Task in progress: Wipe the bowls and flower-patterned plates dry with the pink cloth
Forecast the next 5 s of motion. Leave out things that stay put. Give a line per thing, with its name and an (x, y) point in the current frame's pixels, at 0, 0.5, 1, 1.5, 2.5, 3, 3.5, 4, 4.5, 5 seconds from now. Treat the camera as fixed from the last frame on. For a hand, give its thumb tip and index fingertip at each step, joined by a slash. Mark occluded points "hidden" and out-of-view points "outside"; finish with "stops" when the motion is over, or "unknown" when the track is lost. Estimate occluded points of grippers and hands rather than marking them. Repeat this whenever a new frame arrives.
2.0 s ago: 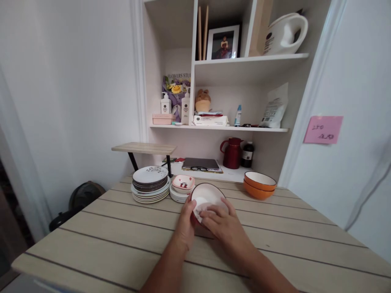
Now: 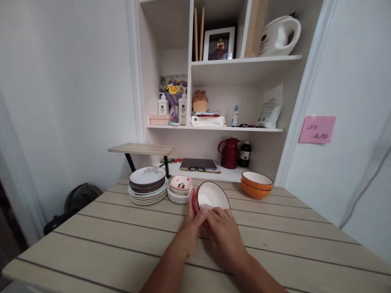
red bowl with white inside: (211, 203) (204, 210) (210, 199) (209, 210) (208, 203) (204, 207) (210, 203) (205, 209) (209, 203) (203, 207)
left hand: (205, 208)/(195, 188) (193, 203)/(196, 193) (197, 206)/(195, 187) (198, 205)/(197, 193) (200, 204)/(194, 189) (187, 195)/(195, 190) (206, 209)/(193, 188) (192, 200)/(197, 193) (204, 208)/(193, 190) (193, 200)/(195, 191)
right hand: (208, 223)/(200, 218) (208, 222)/(202, 226) (207, 220)/(201, 217) (201, 230)/(199, 228) (202, 225)/(195, 220) (208, 223)/(203, 225) (208, 224)/(200, 220) (212, 221)/(206, 226) (205, 222)/(202, 221) (209, 220)/(206, 225)

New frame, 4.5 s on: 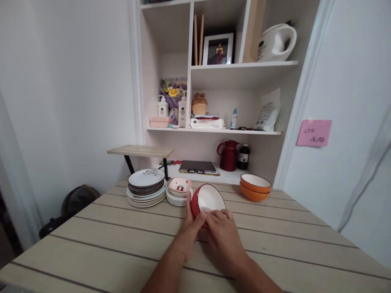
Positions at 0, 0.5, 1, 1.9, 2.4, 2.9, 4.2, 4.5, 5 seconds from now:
red bowl with white inside: (208, 206) (202, 210) (203, 211) (198, 213) (208, 201) (204, 207) (217, 232) stops
pale pink cloth: (207, 211) (205, 213) (204, 217) (202, 217) (202, 215) (201, 212) (226, 240) (223, 244) (220, 242)
left hand: (203, 211)/(192, 193) (192, 203)/(194, 194) (193, 207)/(182, 191) (177, 196)/(180, 188) (213, 217)/(189, 196) (195, 203)/(193, 193) (197, 213)/(211, 215) (198, 209)/(213, 215) (198, 210)/(210, 211)
right hand: (204, 226)/(201, 224) (208, 223)/(205, 228) (206, 234)/(199, 230) (202, 229)/(198, 230) (208, 222)/(201, 219) (204, 229)/(195, 226) (231, 202)/(214, 199) (223, 209)/(211, 214) (222, 229)/(213, 212)

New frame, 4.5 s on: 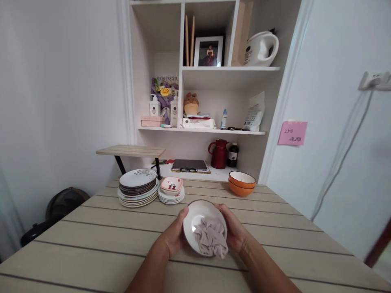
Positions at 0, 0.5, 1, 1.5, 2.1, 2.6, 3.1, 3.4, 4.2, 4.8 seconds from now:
red bowl with white inside: (205, 228) (204, 228) (201, 221) (208, 204) (196, 212) (201, 213) (204, 204) (208, 211) (206, 203) (203, 209)
pale pink cloth: (211, 237) (208, 236) (203, 228) (208, 209) (199, 212) (198, 215) (204, 206) (205, 213) (207, 206) (200, 210)
right hand: (212, 205)/(201, 210) (210, 223)/(202, 208) (207, 206)/(202, 202) (217, 199)/(213, 195) (208, 204)/(206, 193) (212, 200)/(207, 194) (214, 200)/(214, 190) (215, 199)/(211, 192) unknown

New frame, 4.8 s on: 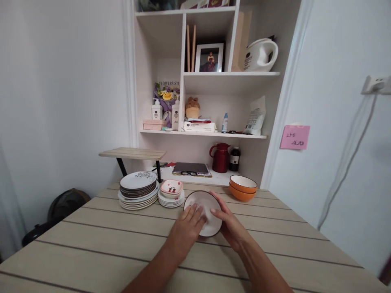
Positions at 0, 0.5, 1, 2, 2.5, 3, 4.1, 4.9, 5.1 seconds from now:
red bowl with white inside: (203, 213) (201, 210) (211, 215) (192, 203) (192, 205) (196, 213) (197, 205) (203, 209) (197, 207)
pale pink cloth: (199, 214) (201, 212) (208, 215) (191, 221) (192, 223) hidden (196, 209) (204, 215) (199, 212)
left hand: (200, 225)/(207, 217) (208, 231)/(217, 215) (212, 227)/(215, 220) (200, 217)/(200, 207) (200, 217)/(201, 208) (205, 226)/(209, 216) (205, 222)/(209, 207) (210, 227)/(214, 217) (206, 223)/(210, 212)
right hand: (212, 209)/(210, 192) (209, 209)/(211, 193) (218, 208)/(214, 196) (215, 203)/(205, 193) (200, 218)/(206, 191) (202, 214)/(203, 199) (202, 212)/(209, 192) (212, 212)/(212, 192) (205, 212)/(209, 192)

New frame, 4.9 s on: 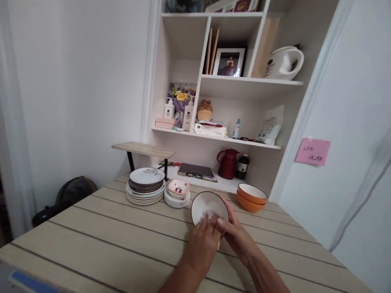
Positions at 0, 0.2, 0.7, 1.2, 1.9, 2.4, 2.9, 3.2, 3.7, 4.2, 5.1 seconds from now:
red bowl with white inside: (211, 212) (205, 210) (221, 220) (216, 215) (219, 217) (213, 214) (212, 212) (217, 221) (205, 207) (215, 214) (208, 211)
pale pink cloth: (211, 219) (206, 216) (218, 224) (215, 220) (222, 225) (214, 223) (217, 223) (215, 226) (207, 216) (215, 223) (217, 219)
left hand: (217, 232)/(222, 222) (213, 228)/(218, 217) (226, 240)/(234, 232) (218, 232)/(225, 223) (222, 237)/(232, 229) (213, 231)/(222, 224) (213, 233)/(227, 221) (218, 235)/(227, 230) (206, 227)/(215, 212) (217, 232)/(228, 223) (211, 232)/(222, 218)
right hand: (223, 217)/(221, 196) (215, 216)/(217, 197) (232, 210)/(226, 199) (241, 206)/(232, 192) (233, 207)/(224, 196) (234, 206)/(227, 194) (223, 212)/(221, 197) (229, 216)/(222, 201) (215, 219)/(219, 196) (228, 209)/(224, 196) unknown

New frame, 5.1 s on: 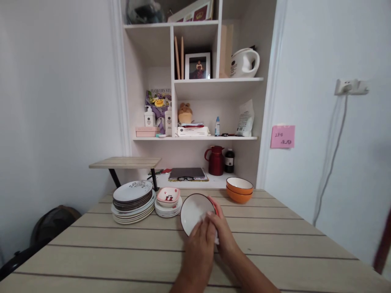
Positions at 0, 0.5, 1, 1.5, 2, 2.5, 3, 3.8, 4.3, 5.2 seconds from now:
red bowl with white inside: (199, 216) (213, 224) (199, 215) (215, 231) (195, 220) (202, 223) (214, 226) (203, 221) (218, 230) (200, 217)
pale pink cloth: (208, 221) (211, 228) (207, 222) (213, 233) (204, 228) (211, 228) (213, 231) (210, 226) (214, 231) (200, 219)
left hand: (205, 237)/(213, 219) (214, 237)/(218, 227) (206, 234)/(213, 219) (219, 243)/(221, 239) (207, 235)/(207, 224) (212, 238)/(219, 223) (217, 241)/(220, 236) (211, 235)/(218, 225) (219, 243)/(219, 240) (201, 233)/(207, 220)

